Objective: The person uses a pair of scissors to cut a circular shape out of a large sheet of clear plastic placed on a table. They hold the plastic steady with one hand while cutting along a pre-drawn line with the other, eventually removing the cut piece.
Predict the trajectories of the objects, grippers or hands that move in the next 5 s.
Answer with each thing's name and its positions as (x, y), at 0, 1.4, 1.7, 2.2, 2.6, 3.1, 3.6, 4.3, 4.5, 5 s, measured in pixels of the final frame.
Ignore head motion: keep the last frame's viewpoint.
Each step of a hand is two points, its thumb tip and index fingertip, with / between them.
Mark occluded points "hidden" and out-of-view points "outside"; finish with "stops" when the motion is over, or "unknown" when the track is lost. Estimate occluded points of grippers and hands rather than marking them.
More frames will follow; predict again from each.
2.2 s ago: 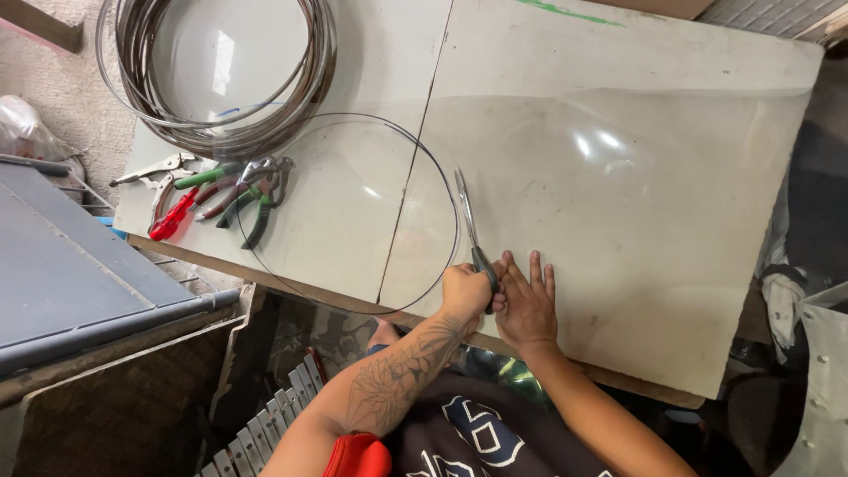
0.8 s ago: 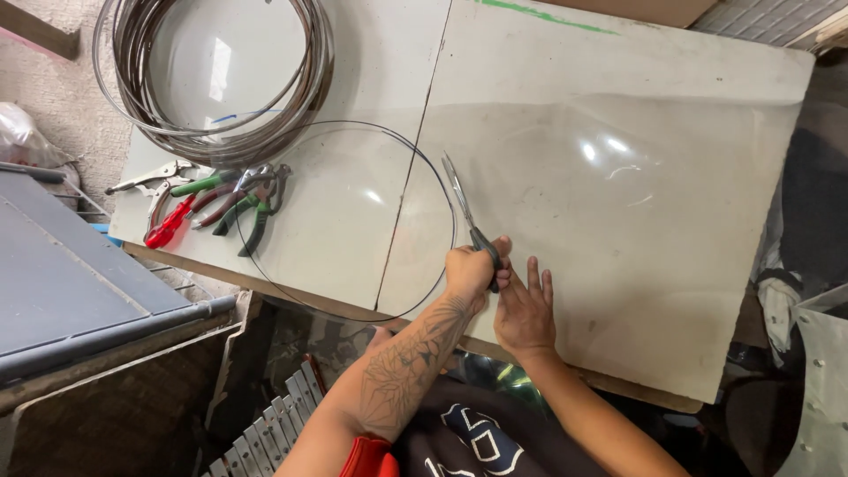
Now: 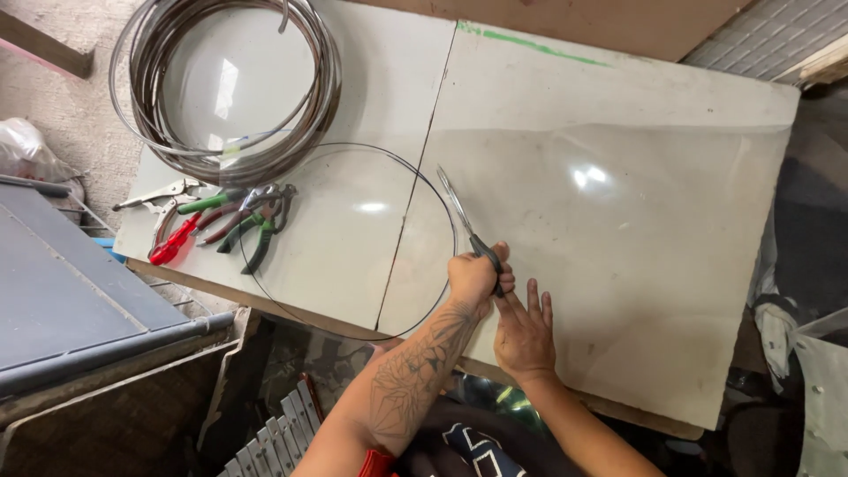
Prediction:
black-handled scissors: (472, 235) (472, 237) (474, 234) (474, 233) (481, 258) (457, 298) (397, 317) (305, 210) (311, 200) (272, 147)
large clear plastic sheet: (576, 256) (572, 256) (572, 254) (572, 254) (567, 254) (566, 265) (560, 259) (552, 259) (547, 258) (533, 267)
left hand: (510, 243)/(503, 262) (505, 245)/(508, 264) (507, 242)/(509, 261) (508, 240)/(511, 259) (516, 276)/(516, 294) (471, 317)/(473, 339) (382, 352)/(367, 355) (309, 251)/(290, 224) (309, 239)/(289, 217) (225, 171)/(224, 149)
right hand: (503, 312)/(493, 289) (503, 312)/(496, 299) (503, 312)/(496, 298) (504, 312)/(495, 294) (505, 322)/(500, 290) (491, 324)/(490, 300) (435, 298)/(483, 278) (442, 323)/(497, 276) (442, 321)/(478, 283) (378, 300)/(449, 283)

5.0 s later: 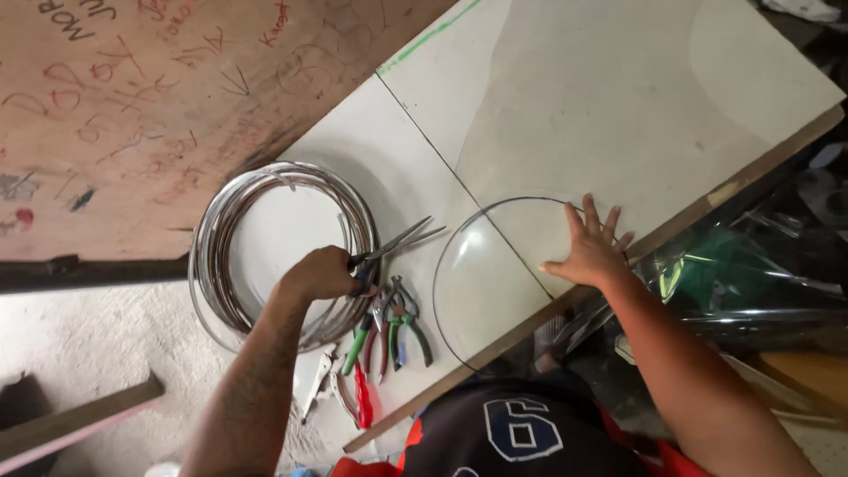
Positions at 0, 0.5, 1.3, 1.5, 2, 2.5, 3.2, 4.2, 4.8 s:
black-handled scissors: (380, 252) (385, 234) (384, 237) (386, 240) (383, 256) (384, 265) (389, 262) (399, 246) (408, 231)
large clear plastic sheet: (616, 133) (597, 148) (594, 152) (591, 155) (591, 156) (588, 155) (590, 157) (592, 153) (597, 147)
left hand: (374, 294)/(353, 287) (371, 260)/(354, 251) (373, 270)/(357, 267) (374, 273)/(357, 268) (369, 286)/(355, 280) (377, 296)/(363, 295) (381, 294)/(368, 293) (397, 277)/(384, 276) (405, 263)/(391, 260)
right hand: (543, 272)/(571, 212) (525, 271)/(568, 208) stops

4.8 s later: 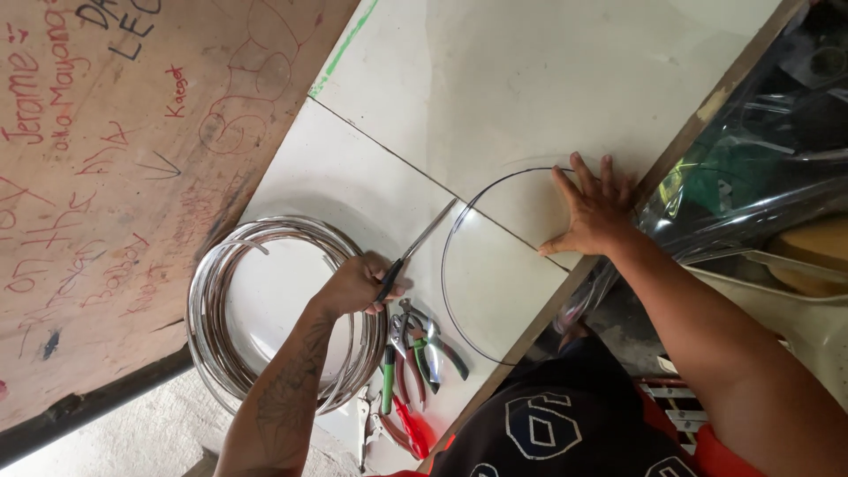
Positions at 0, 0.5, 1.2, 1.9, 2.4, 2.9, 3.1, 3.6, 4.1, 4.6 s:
black-handled scissors: (403, 258) (407, 244) (416, 231) (429, 207) (433, 197) (437, 190) (440, 189) (365, 189) (459, 269) (430, 284)
large clear plastic sheet: (570, 99) (569, 101) (573, 100) (575, 95) (572, 94) (576, 91) (575, 92) (593, 94) (617, 82) (618, 46)
round clear plastic piece with black outline: hidden hidden hidden hidden hidden hidden hidden (533, 268) (550, 266) (539, 273)
left hand: (411, 293)/(396, 293) (409, 279)/(395, 277) (418, 264)/(404, 263) (423, 243)/(410, 239) (418, 232)/(410, 225) (420, 225)/(413, 219) (424, 225)/(416, 220) (347, 220)/(339, 214) (483, 307)/(447, 303) (442, 328)/(427, 326)
right hand: (539, 255)/(555, 171) (539, 254)/(556, 170) (539, 253)/(556, 170) (540, 253)/(556, 170) (539, 254)/(555, 170) (538, 255)/(555, 169) (538, 254)/(556, 169) (544, 253)/(560, 169) (559, 243)/(563, 171) (606, 201)/(607, 153)

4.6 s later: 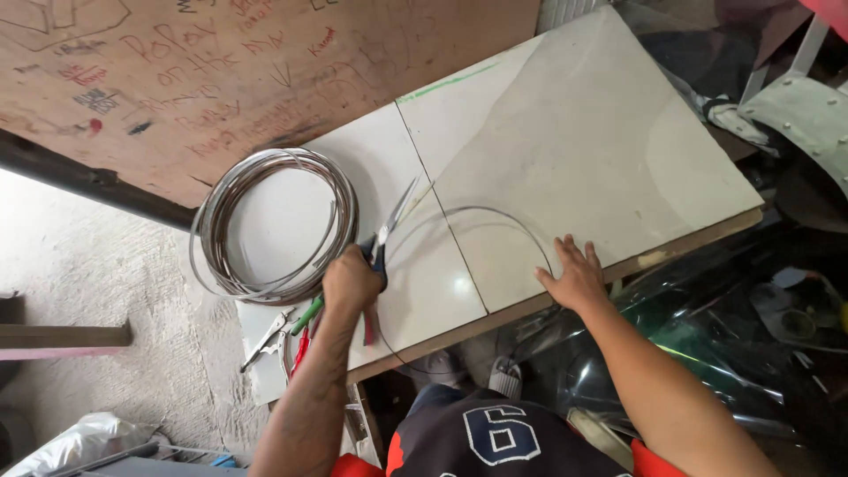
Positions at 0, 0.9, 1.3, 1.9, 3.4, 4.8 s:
black-handled scissors: (383, 236) (482, 257) (530, 306) (536, 293) (525, 299) (538, 289)
large clear plastic sheet: (583, 179) (583, 179) (583, 179) (583, 179) (583, 179) (567, 165)
round clear plastic piece with black outline: (464, 294) (499, 216) (484, 209) (572, 119) outside outside
left hand: (370, 269)/(362, 263) (473, 249)/(470, 248) (504, 314)/(501, 297) (496, 303)/(506, 296) (493, 313)/(497, 300) (519, 315)/(511, 294)
right hand: (535, 266)/(556, 240) (584, 189)/(545, 202) (550, 205)/(539, 209) (655, 72)/(670, 37) outside (585, 279)/(588, 250)

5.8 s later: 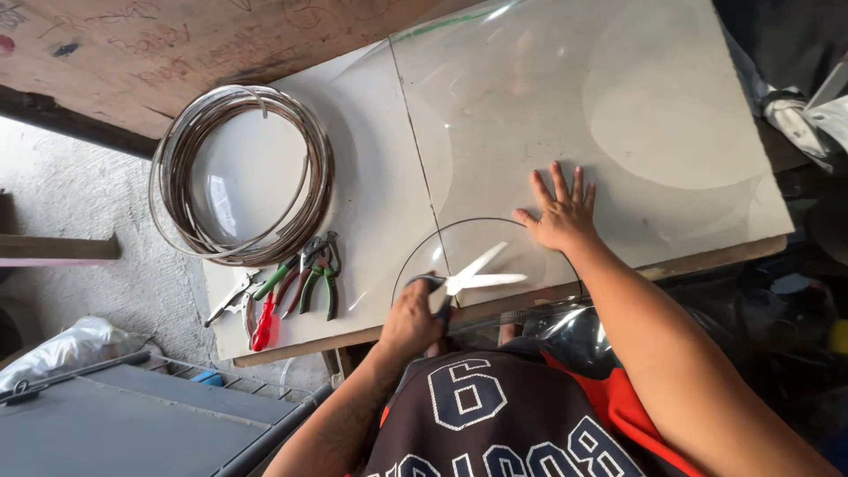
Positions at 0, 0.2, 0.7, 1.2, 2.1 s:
black-handled scissors: (457, 282) (470, 288) (482, 256) (447, 199) (432, 330)
large clear plastic sheet: (556, 166) (533, 172) (540, 179) (561, 194) (539, 198)
left hand: (447, 314)/(436, 277) (452, 325)/(443, 275) (466, 289)/(453, 257) (457, 241)/(431, 216) (409, 370)/(398, 356)
right hand: (516, 214)/(536, 175) (518, 213)/(526, 171) (564, 279)/(575, 252) (545, 237)/(557, 207) (535, 204)/(539, 179)

